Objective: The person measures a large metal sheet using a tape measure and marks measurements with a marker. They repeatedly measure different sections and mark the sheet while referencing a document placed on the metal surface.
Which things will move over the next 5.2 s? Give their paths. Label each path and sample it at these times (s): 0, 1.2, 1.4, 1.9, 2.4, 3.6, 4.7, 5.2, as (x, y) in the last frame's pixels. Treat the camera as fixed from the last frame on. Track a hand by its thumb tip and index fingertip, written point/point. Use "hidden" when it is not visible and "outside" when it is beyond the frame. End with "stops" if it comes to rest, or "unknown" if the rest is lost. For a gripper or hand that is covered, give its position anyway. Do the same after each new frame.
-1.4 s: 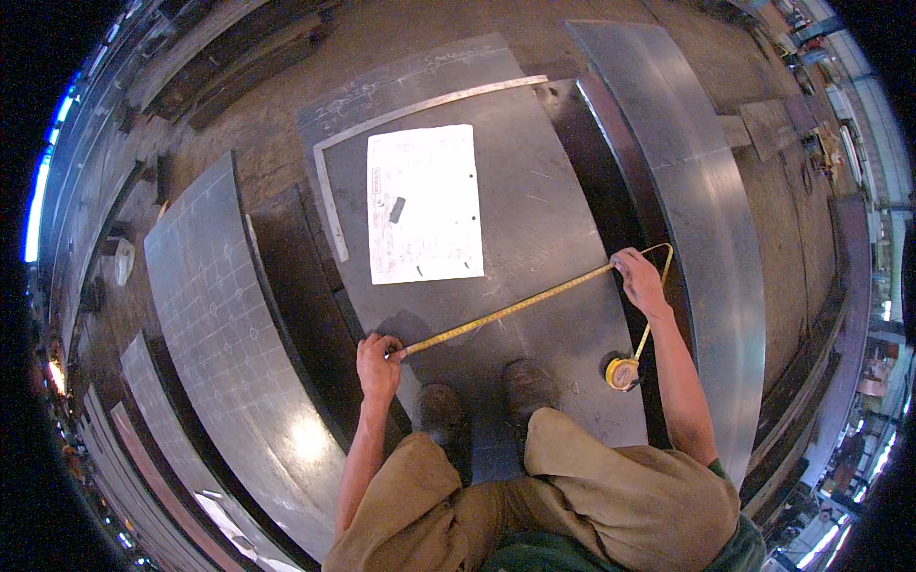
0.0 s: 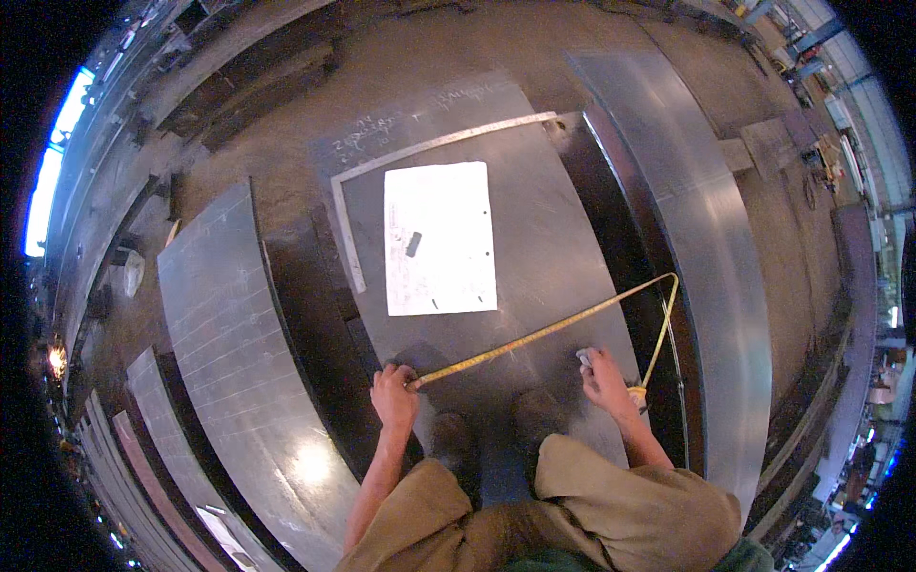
yellow tape measure: (551, 329) (546, 331) (547, 332) (524, 342) (521, 342) (553, 326) (547, 331) (546, 333)
small white chalk marker: (582, 357) (574, 360) (574, 357) (585, 359) (603, 355) (590, 363) (553, 341) (552, 341)
left hand: (417, 382)/(412, 378) (417, 383)/(414, 377) (424, 380)/(421, 373) (435, 374)/(435, 365) (440, 378)/(441, 367) (415, 382)/(413, 378) stops
right hand: (586, 369)/(585, 356) (577, 362)/(578, 355) (576, 359)/(578, 355) (587, 362)/(593, 357) (602, 355)/(609, 348) (591, 368)/(589, 362) (551, 341)/(554, 336) (551, 342)/(553, 338)

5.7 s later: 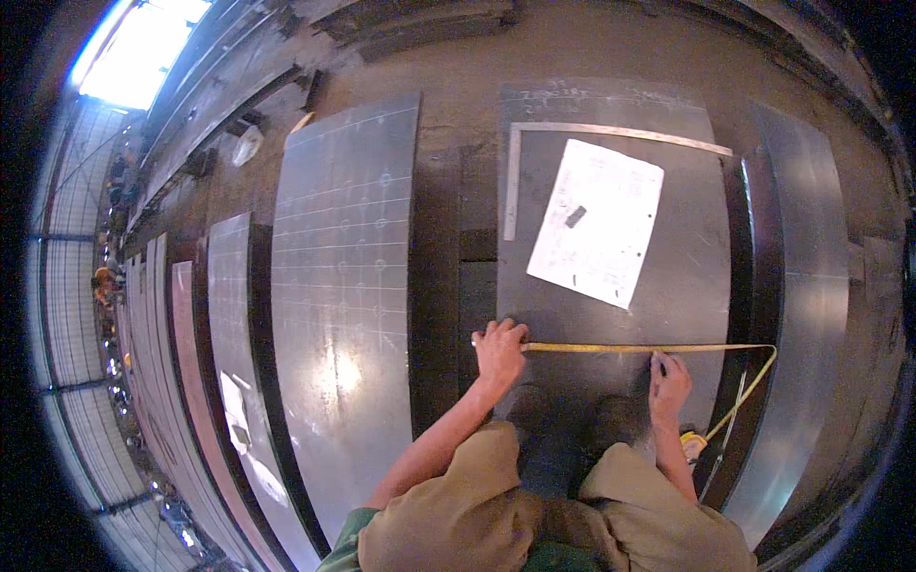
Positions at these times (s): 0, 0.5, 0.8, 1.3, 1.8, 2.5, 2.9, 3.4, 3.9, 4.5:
small white chalk marker: (657, 359) (660, 357) (662, 357) (656, 356) (654, 358) (654, 357) (652, 356) (652, 410) (702, 370) (691, 368)
right hand: (655, 359)/(659, 355) (659, 355)/(662, 352) (657, 358)/(660, 353) (655, 358)/(659, 353) (653, 359)/(657, 353) (653, 359)/(657, 354) (651, 361)/(654, 353) (659, 418)/(659, 413) (701, 372)/(706, 370) (690, 369)/(697, 367)

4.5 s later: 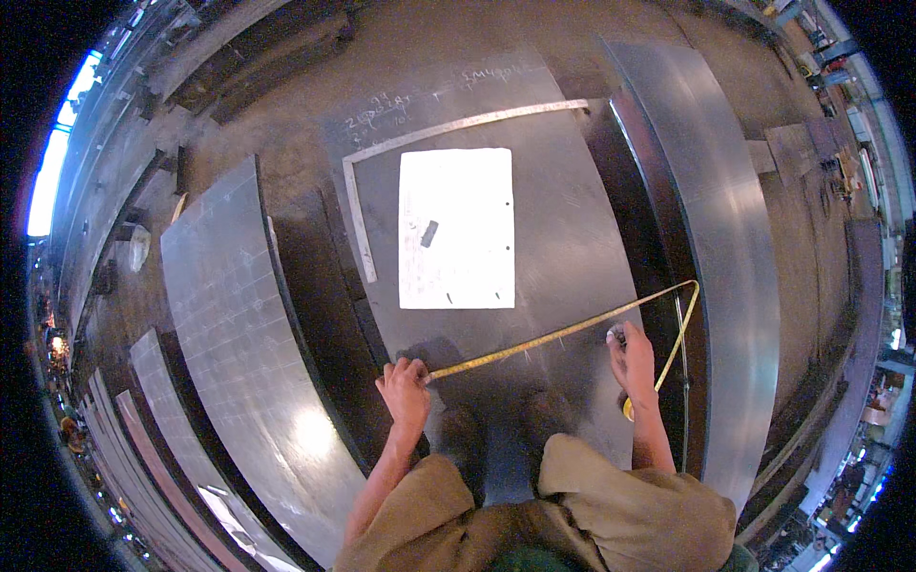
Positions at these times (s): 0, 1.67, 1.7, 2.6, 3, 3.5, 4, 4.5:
small white chalk marker: (613, 336) (607, 344) (607, 344) (599, 352) stops
right hand: (612, 338)/(619, 332) (610, 347)/(615, 343) (610, 347)/(615, 343) (598, 353)/(603, 351) stops

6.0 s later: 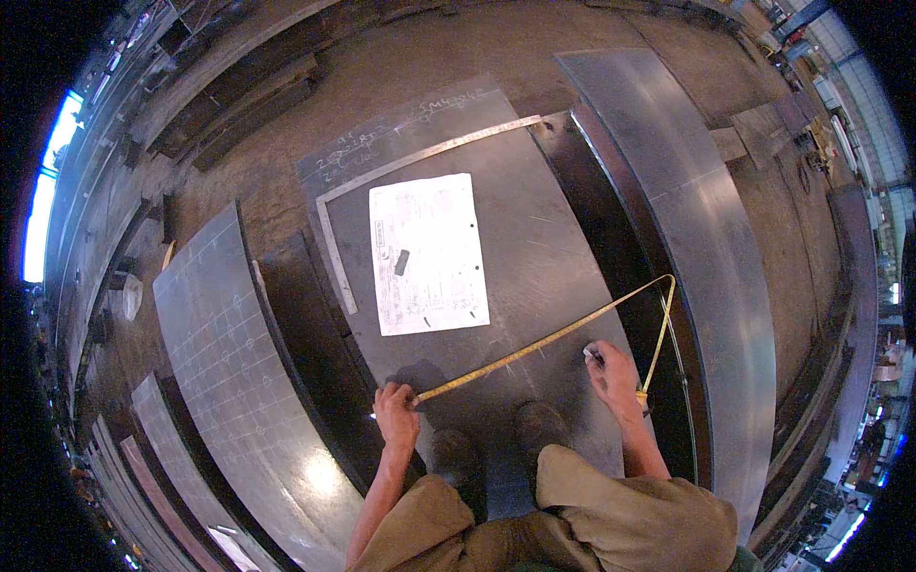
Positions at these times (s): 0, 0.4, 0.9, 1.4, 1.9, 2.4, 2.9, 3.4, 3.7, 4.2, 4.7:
small white chalk marker: (590, 352) (587, 354) (585, 355) (587, 351) (573, 341) (575, 335) (579, 334) (603, 316) (614, 303) (605, 305) (599, 309)
right hand: (593, 358)/(594, 352) (589, 360)/(591, 354) (588, 361)/(590, 355) (586, 355)/(588, 347) (574, 345)/(575, 336) (577, 339)/(578, 332) (580, 337)/(582, 330) (604, 316)/(606, 304) (614, 309)/(611, 301) (610, 310)/(607, 301) (604, 313)/(598, 302)

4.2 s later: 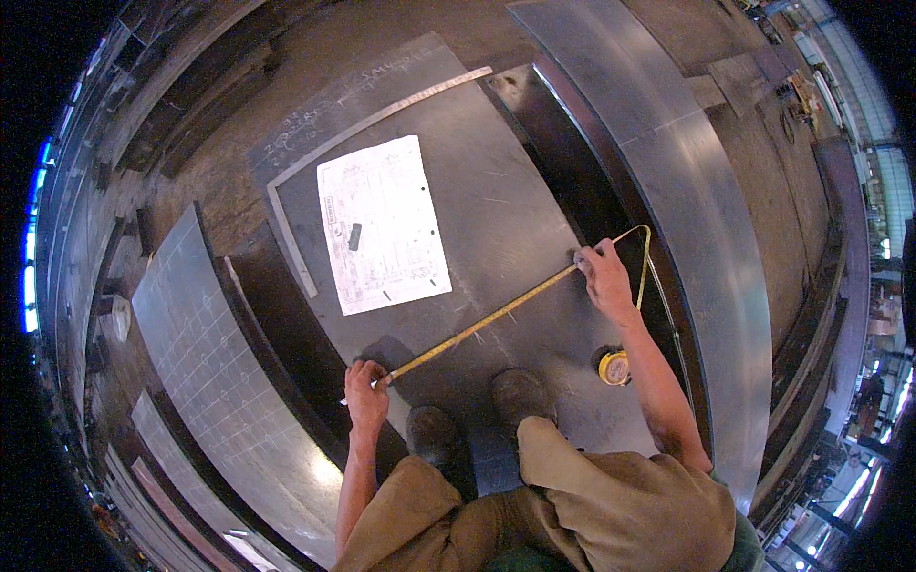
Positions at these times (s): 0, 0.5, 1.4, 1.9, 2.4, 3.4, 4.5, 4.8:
small white chalk marker: (580, 260) (574, 265) (575, 264) (571, 294) (544, 299) stops
right hand: (585, 266)/(581, 256) (580, 269)/(572, 258) (579, 268)/(573, 257) (568, 307)/(569, 288) (545, 302)/(548, 296) stops

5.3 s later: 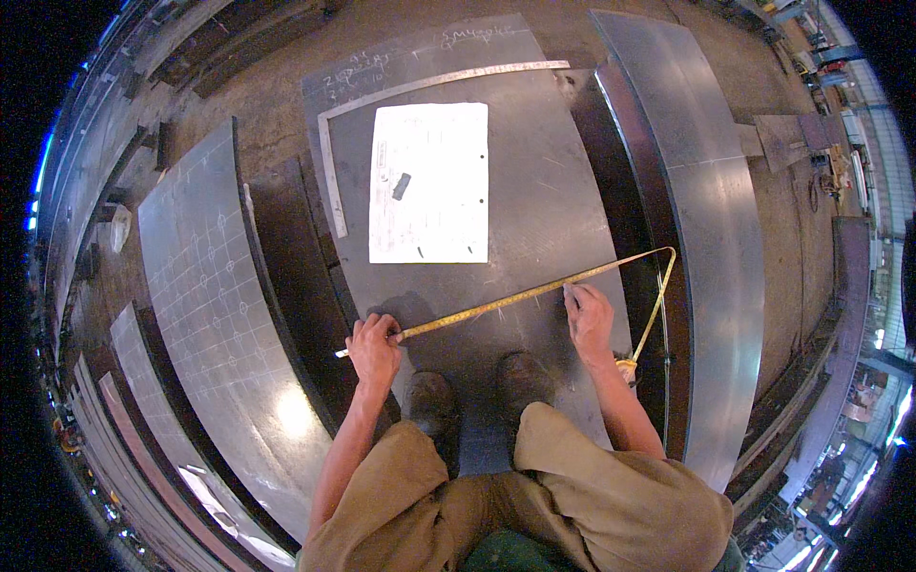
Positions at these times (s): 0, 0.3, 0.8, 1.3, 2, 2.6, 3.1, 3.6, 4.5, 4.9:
small white chalk marker: (568, 292) (568, 292) (596, 284) (623, 276) (625, 272) (631, 280) (632, 281) (632, 285) (625, 271) (627, 267)
left hand: (395, 336)/(393, 330) (394, 335)/(392, 331) (394, 334)/(391, 329) (394, 336)/(391, 331) (396, 342)/(396, 337) (397, 353)/(400, 346) (400, 358)/(399, 353) (394, 356)/(399, 351) (399, 343)/(397, 338) (402, 340)/(400, 332)
right hand: (570, 293)/(571, 288) (568, 293)/(571, 289) (577, 327)/(578, 322) (623, 285)/(627, 273) (627, 268)/(628, 255) (631, 278)/(630, 272) (628, 280)/(630, 274) (633, 284)/(632, 277) (628, 272)/(629, 268) (624, 269)/(625, 263)

